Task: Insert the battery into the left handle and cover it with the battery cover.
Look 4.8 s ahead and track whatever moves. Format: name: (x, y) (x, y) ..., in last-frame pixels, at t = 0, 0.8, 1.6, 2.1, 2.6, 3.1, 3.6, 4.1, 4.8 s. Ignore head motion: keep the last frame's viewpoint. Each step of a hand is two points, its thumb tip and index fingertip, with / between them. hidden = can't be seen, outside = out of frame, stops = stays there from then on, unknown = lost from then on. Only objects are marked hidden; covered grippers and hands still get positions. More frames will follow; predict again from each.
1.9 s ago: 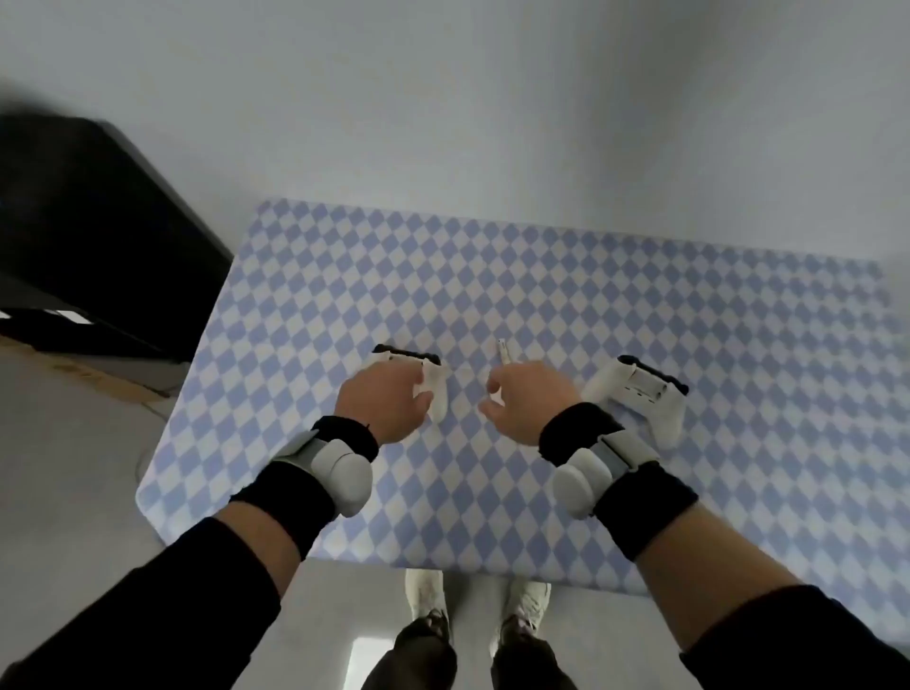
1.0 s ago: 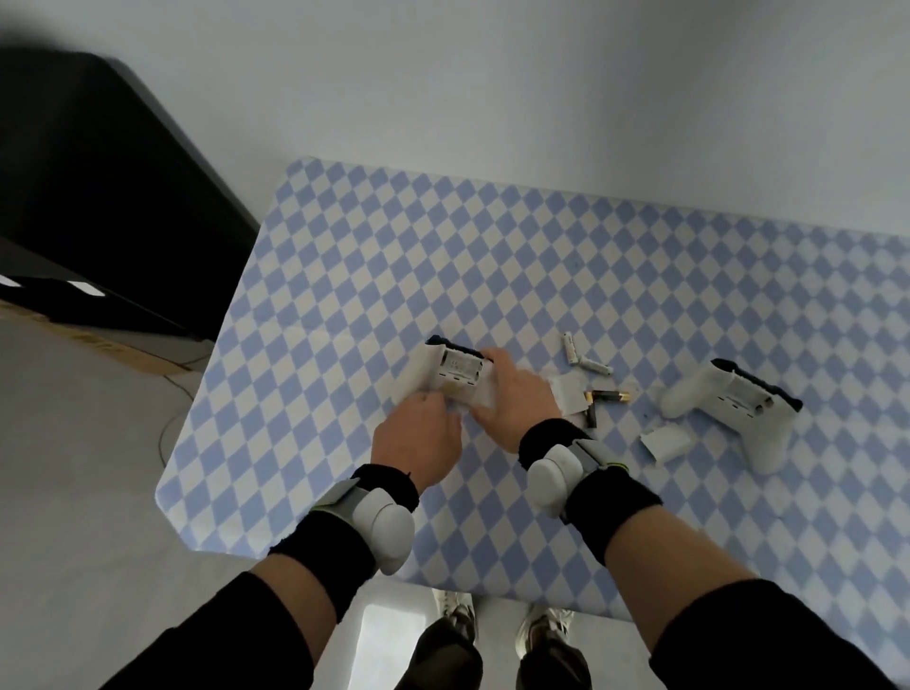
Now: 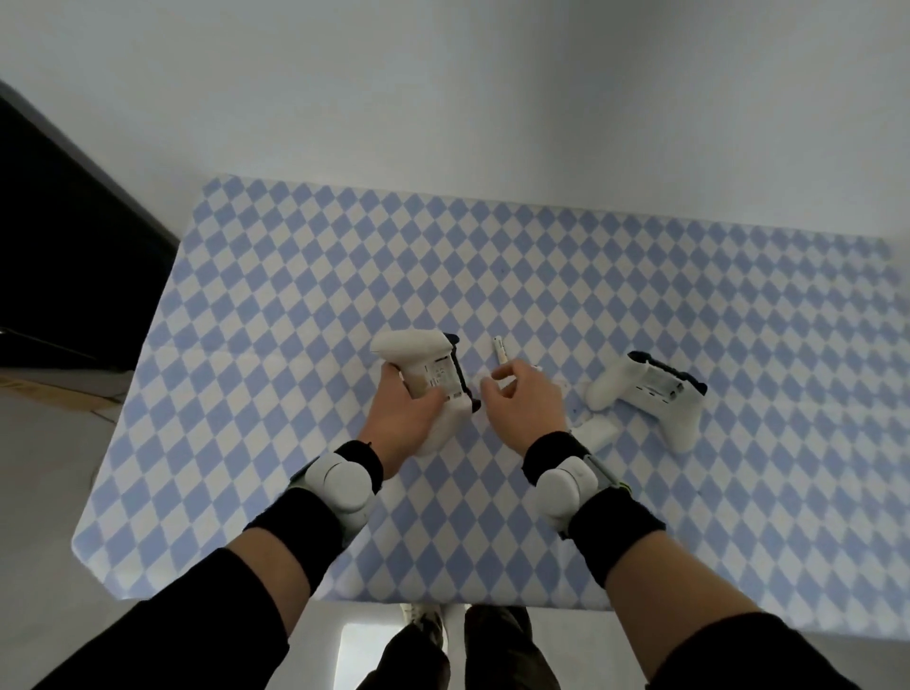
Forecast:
white game controller with yellow sticker: (431, 381) (450, 356) (451, 363) (445, 365) (446, 366) (446, 372) (451, 374) (444, 373) (436, 375)
white AA battery: (500, 349) (499, 326) (459, 357) (461, 363) (453, 362) (451, 367) (457, 370) (452, 367) (439, 370)
white AA battery: hidden hidden hidden hidden (525, 367) (513, 359) (485, 365) (466, 369) (450, 368)
left hand: (448, 392)/(434, 354) (464, 360)/(437, 336) (468, 368)/(445, 342) (465, 350)/(439, 330) (457, 345)/(437, 327) (466, 362)/(438, 334) (472, 365)/(444, 339) (468, 364)/(441, 342) (464, 373)/(428, 353)
right hand: (487, 376)/(494, 377) (493, 331)/(493, 325) (472, 353)/(470, 355) (469, 363)/(467, 361) (534, 368)/(525, 360) (511, 363)/(511, 353) (482, 365)/(489, 352) (474, 374)/(468, 370) (490, 390)/(502, 382)

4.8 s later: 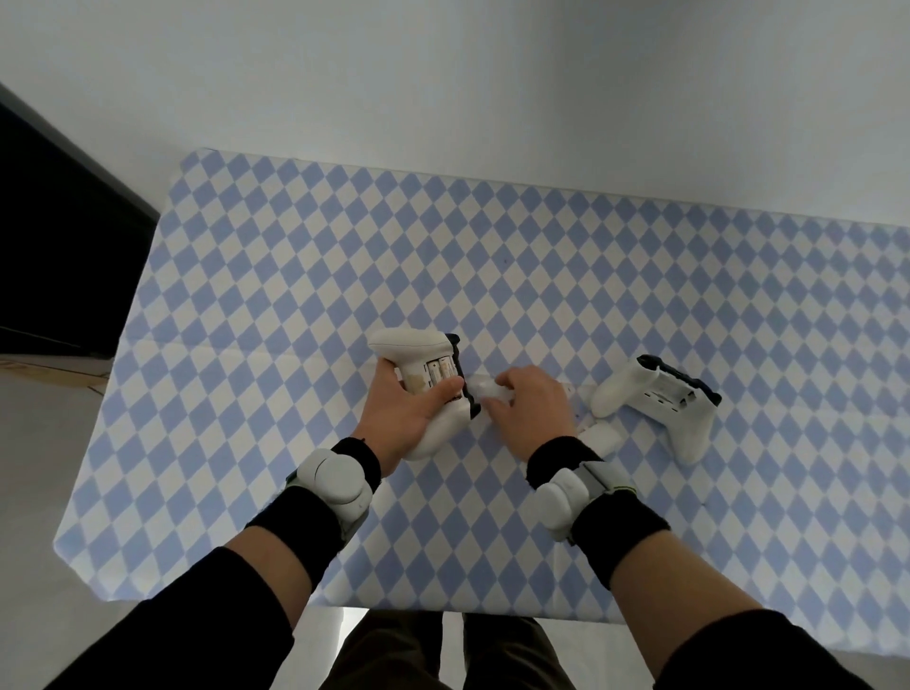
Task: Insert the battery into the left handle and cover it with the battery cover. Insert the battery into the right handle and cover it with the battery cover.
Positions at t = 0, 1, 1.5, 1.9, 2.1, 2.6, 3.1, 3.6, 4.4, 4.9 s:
white game controller with yellow sticker: (429, 383) (424, 382) (433, 381) (429, 382) (424, 387) (403, 399) stops
white game controller: (664, 398) (664, 398) (664, 398) (664, 398) (664, 398) (664, 398) (664, 398) (664, 398) (660, 393) (634, 386)
white battery cover: (488, 388) (475, 370) (450, 374) (444, 376) (438, 380) (416, 396) (416, 397) (421, 399) (430, 403) (430, 403)
left hand: (460, 379)/(422, 355) (452, 387)/(418, 352) (454, 387)/(428, 354) (454, 387)/(428, 351) (449, 390)/(424, 355) (413, 402)/(383, 366) (412, 405)/(370, 374) (444, 359)/(419, 322) (580, 402)/(568, 399) (603, 389)/(578, 394)
right hand: (487, 395)/(500, 386) (481, 362)/(471, 349) (459, 368)/(469, 352) (461, 371)/(461, 362) (455, 381)/(454, 363) (453, 420)/(454, 408) (462, 421)/(466, 410) (537, 412)/(544, 390) (660, 420)/(673, 370) (622, 408)/(650, 376)

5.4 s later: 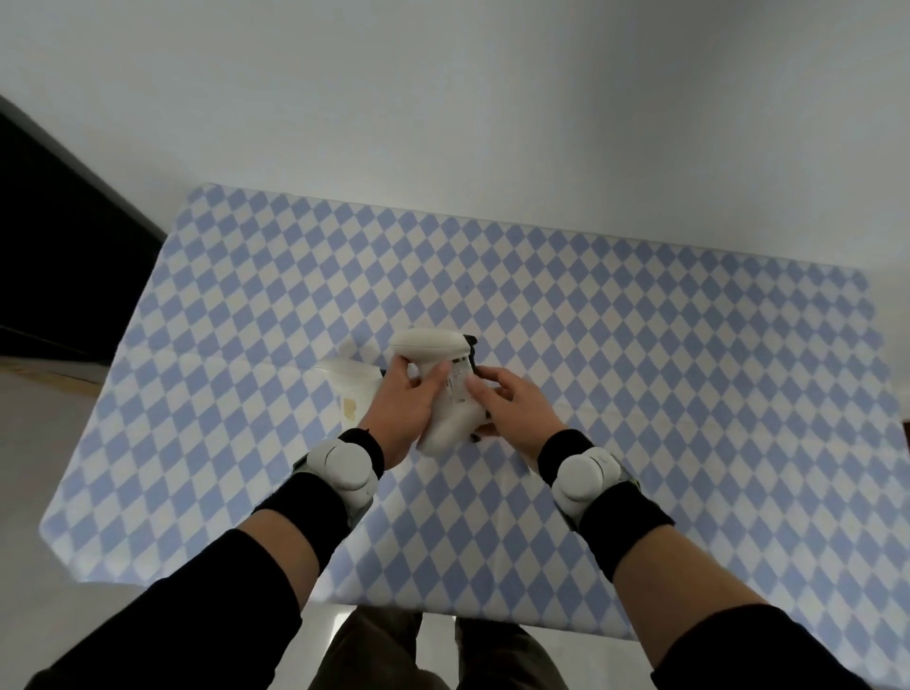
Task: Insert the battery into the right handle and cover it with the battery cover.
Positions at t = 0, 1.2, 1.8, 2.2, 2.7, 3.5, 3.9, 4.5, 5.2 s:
white game controller: (446, 384) (414, 387) (427, 397) (432, 400) (431, 398) (437, 388) (434, 387) (444, 391) (448, 395)
black and gold AA battery: hidden (446, 367) (442, 402) (448, 408) (440, 401) (445, 384) (443, 383) (453, 384) (456, 388)
black and gold AA battery: (490, 411) (490, 411) (490, 411) (490, 411) (490, 411) (496, 386) (473, 379) (464, 386) (469, 387)
left hand: (444, 362)/(434, 349) (411, 369)/(406, 355) (433, 377)/(428, 362) (445, 382)/(431, 365) (439, 376)/(419, 354) (455, 392)/(426, 359) (454, 392)/(425, 357) (455, 388)/(434, 361) (480, 398)/(443, 366)
right hand: (468, 380)/(468, 379) (439, 374)/(449, 360) (451, 395)/(444, 393) (455, 400)/(451, 405) (524, 409)/(519, 400) (498, 392)/(500, 385) (477, 386)/(480, 370) (460, 398)/(469, 396) (553, 402)/(546, 399)

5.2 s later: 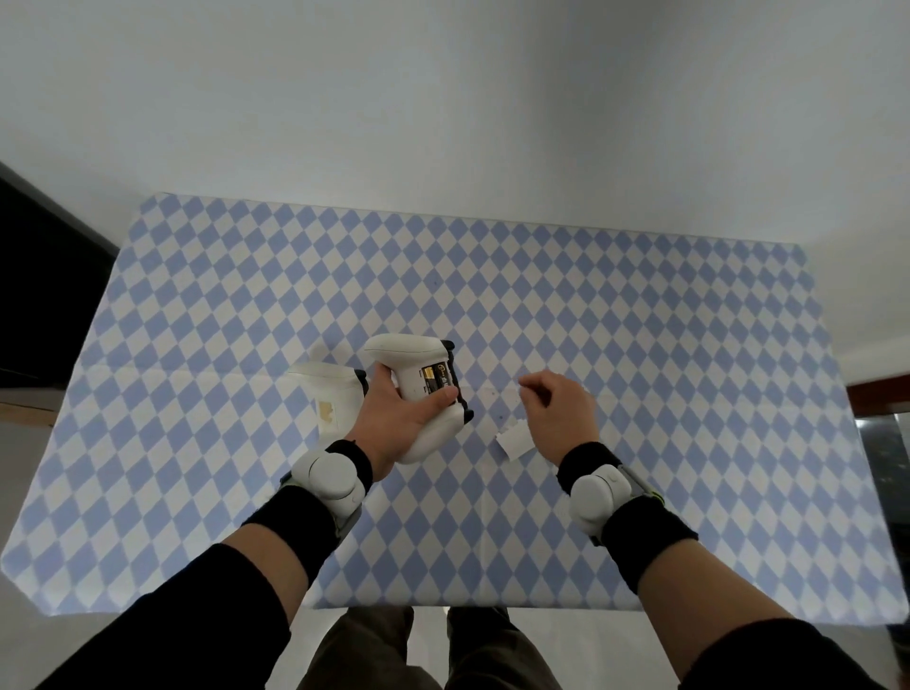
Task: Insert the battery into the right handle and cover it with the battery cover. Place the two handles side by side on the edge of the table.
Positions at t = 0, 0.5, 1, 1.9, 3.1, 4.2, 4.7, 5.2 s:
white game controller: (424, 388) (429, 400) (430, 397) (426, 381) (419, 384) (389, 411) (385, 404) (434, 356)
white battery cover: (515, 440) (515, 439) (501, 386) (449, 373) (429, 376) (394, 396) hidden hidden
left hand: (455, 388)/(416, 360) (459, 402)/(425, 374) (453, 392)/(425, 370) (447, 377)/(418, 353) (438, 383)/(419, 357) (398, 359)/(427, 400) (390, 363)/(402, 408) (415, 321)/(429, 352)
right hand: (526, 387)/(520, 385) (498, 459)/(517, 423) (482, 405)/(488, 376) (455, 377)/(459, 369) (444, 374)/(445, 364) (397, 451)/(389, 394) (392, 428)/(401, 407) (416, 395)/(437, 324)

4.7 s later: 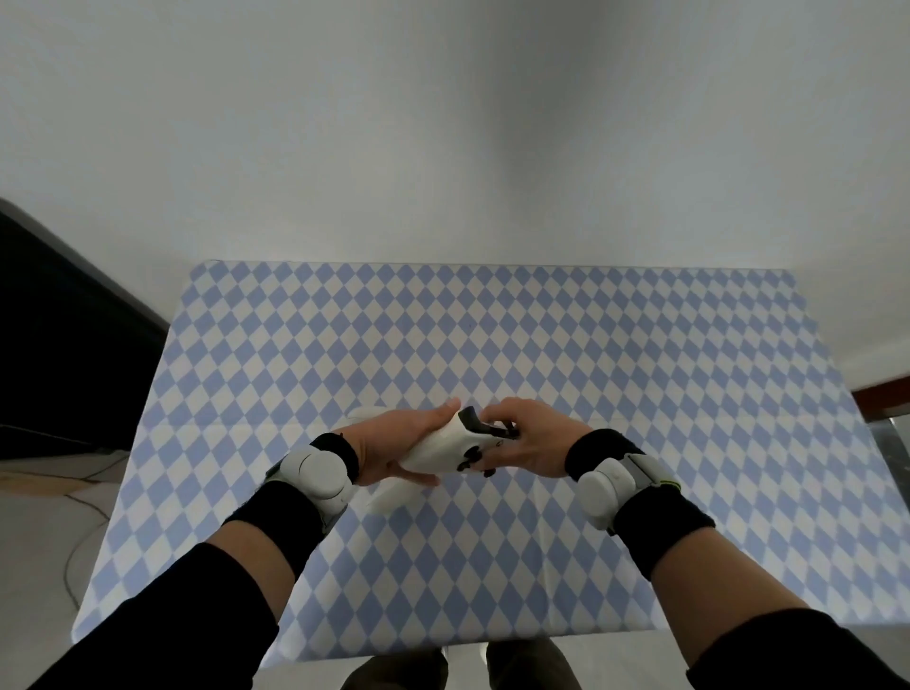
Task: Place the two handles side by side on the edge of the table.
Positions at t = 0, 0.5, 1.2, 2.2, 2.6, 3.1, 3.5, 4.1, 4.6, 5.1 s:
white game controller with yellow sticker: (387, 481) (387, 481) (387, 481) (387, 481) (387, 481) (388, 448) (389, 448) (449, 411) (502, 363) (527, 277)
white game controller: (458, 440) (492, 394) (467, 294) (434, 275) stops
left hand: (460, 401)/(468, 444) (476, 362)/(485, 390) (451, 271)/(432, 270) (408, 303)/(403, 308) (382, 352)/(377, 354) (371, 437)/(353, 421) (407, 496)/(388, 432) (439, 403)/(440, 388) (480, 341)/(489, 335) (493, 297)/(488, 276)
right hand: (471, 461)/(473, 442) (482, 429)/(492, 363) (475, 309)/(471, 273) (441, 294)/(444, 260) (423, 368)/(434, 336) (388, 453)/(419, 433) (381, 439)/(399, 445) (465, 398)/(460, 374) (498, 385)/(482, 337) (531, 296)/(519, 261)

